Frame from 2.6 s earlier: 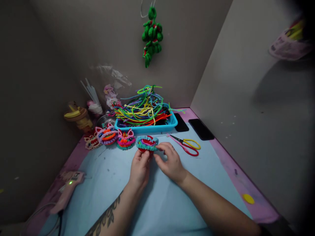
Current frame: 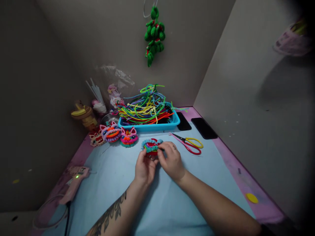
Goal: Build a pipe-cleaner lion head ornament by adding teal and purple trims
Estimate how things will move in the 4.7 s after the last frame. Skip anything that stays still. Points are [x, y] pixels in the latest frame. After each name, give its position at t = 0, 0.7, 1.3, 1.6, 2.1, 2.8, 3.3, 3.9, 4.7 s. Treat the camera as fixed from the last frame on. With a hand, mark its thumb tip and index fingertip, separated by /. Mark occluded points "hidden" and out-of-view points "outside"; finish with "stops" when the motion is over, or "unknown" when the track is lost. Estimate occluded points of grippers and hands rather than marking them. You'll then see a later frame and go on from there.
red and teal pipe-cleaner lion head: [152, 146] [147, 143] [149, 141] [151, 142] [150, 142] [150, 144] [150, 144] [144, 142] [148, 143]
left hand: [147, 148]/[150, 147] [151, 147]/[148, 145] [146, 146]/[145, 144] [150, 147]/[149, 145] [151, 148]/[148, 144] [156, 151]/[150, 147] [156, 150]/[149, 147] [142, 143]/[141, 143] [143, 144]/[143, 143]
right hand: [161, 150]/[157, 148] [133, 230]/[125, 195] [163, 146]/[162, 143] [160, 147]/[160, 146] [160, 148]/[159, 144] [161, 148]/[159, 148] [158, 149]/[155, 148] [166, 146]/[163, 140] [158, 150]/[154, 148]

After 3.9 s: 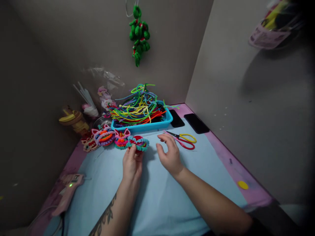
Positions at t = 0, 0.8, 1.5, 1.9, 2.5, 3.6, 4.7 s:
left hand: [136, 144]/[135, 144] [137, 145]/[137, 144] [138, 146]/[137, 145] [137, 145]/[135, 145] [142, 146]/[139, 145] [142, 146]/[137, 145] [148, 150]/[134, 142]
right hand: [159, 145]/[156, 139] [152, 149]/[148, 148] [153, 148]/[148, 140] [150, 151]/[149, 143] [150, 150]/[147, 149] [150, 150]/[147, 150] [152, 151]/[149, 147]

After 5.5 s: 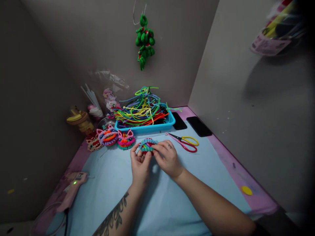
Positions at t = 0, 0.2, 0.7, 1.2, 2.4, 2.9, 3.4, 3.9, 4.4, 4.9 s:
left hand: [149, 152]/[139, 144] [149, 152]/[138, 142] [150, 152]/[138, 142] [151, 152]/[137, 142] [153, 156]/[141, 143] [154, 155]/[143, 143] [145, 149]/[140, 142] [149, 151]/[142, 143] [137, 146]/[134, 145] [141, 149]/[137, 142]
right hand: [155, 151]/[151, 147] [156, 151]/[152, 147] [156, 149]/[153, 149] [156, 151]/[152, 147] [154, 151]/[151, 150] [153, 151]/[150, 149] [160, 148]/[158, 142] [153, 151]/[151, 148] [157, 147]/[158, 146] [153, 151]/[154, 145]

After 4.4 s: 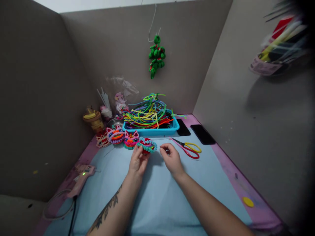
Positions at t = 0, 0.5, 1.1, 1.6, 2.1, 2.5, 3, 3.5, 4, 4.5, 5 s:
red and teal pipe-cleaner lion head: [147, 145] [151, 146] [150, 146] [155, 149] [156, 151] [154, 151] [156, 149] [157, 150] stops
left hand: [142, 146]/[140, 144] [147, 148]/[143, 142] [150, 150]/[138, 141] [155, 154]/[144, 143] [155, 156]/[145, 144] [154, 153]/[145, 145] [155, 150]/[150, 144] [144, 153]/[139, 142] [149, 156]/[148, 148] [151, 156]/[151, 154] [152, 156]/[152, 153]
right hand: [161, 148]/[161, 148] [157, 151]/[158, 146] [161, 149]/[161, 145] [155, 158]/[158, 141] [156, 159]/[157, 144] [155, 159]/[157, 144] [156, 156]/[156, 142] [162, 158]/[157, 143] [169, 156]/[164, 146] [166, 153]/[162, 144] [167, 156]/[165, 152]

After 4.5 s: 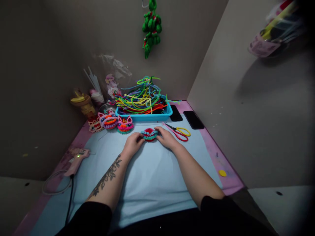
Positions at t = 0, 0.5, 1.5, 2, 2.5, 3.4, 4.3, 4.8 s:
right hand: [157, 137]/[154, 129] [159, 139]/[157, 136] [155, 135]/[155, 137] [155, 135]/[155, 139] [160, 137]/[157, 135] [157, 138]/[156, 135] [150, 139]/[149, 128] [149, 138]/[149, 128]

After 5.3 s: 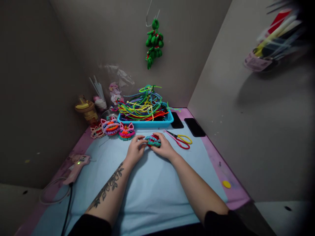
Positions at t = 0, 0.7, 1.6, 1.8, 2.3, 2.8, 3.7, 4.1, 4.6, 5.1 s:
left hand: [145, 144]/[148, 142] [145, 147]/[146, 145] [143, 141]/[144, 139] [144, 140]/[146, 139] [144, 139]/[145, 138] [140, 141]/[143, 139] [142, 147]/[143, 145] stops
right hand: [152, 146]/[153, 135] [165, 144]/[163, 144] [157, 140]/[155, 138] [155, 139]/[153, 139] [154, 140]/[151, 139] [152, 141]/[150, 140] [160, 147]/[158, 145] stops

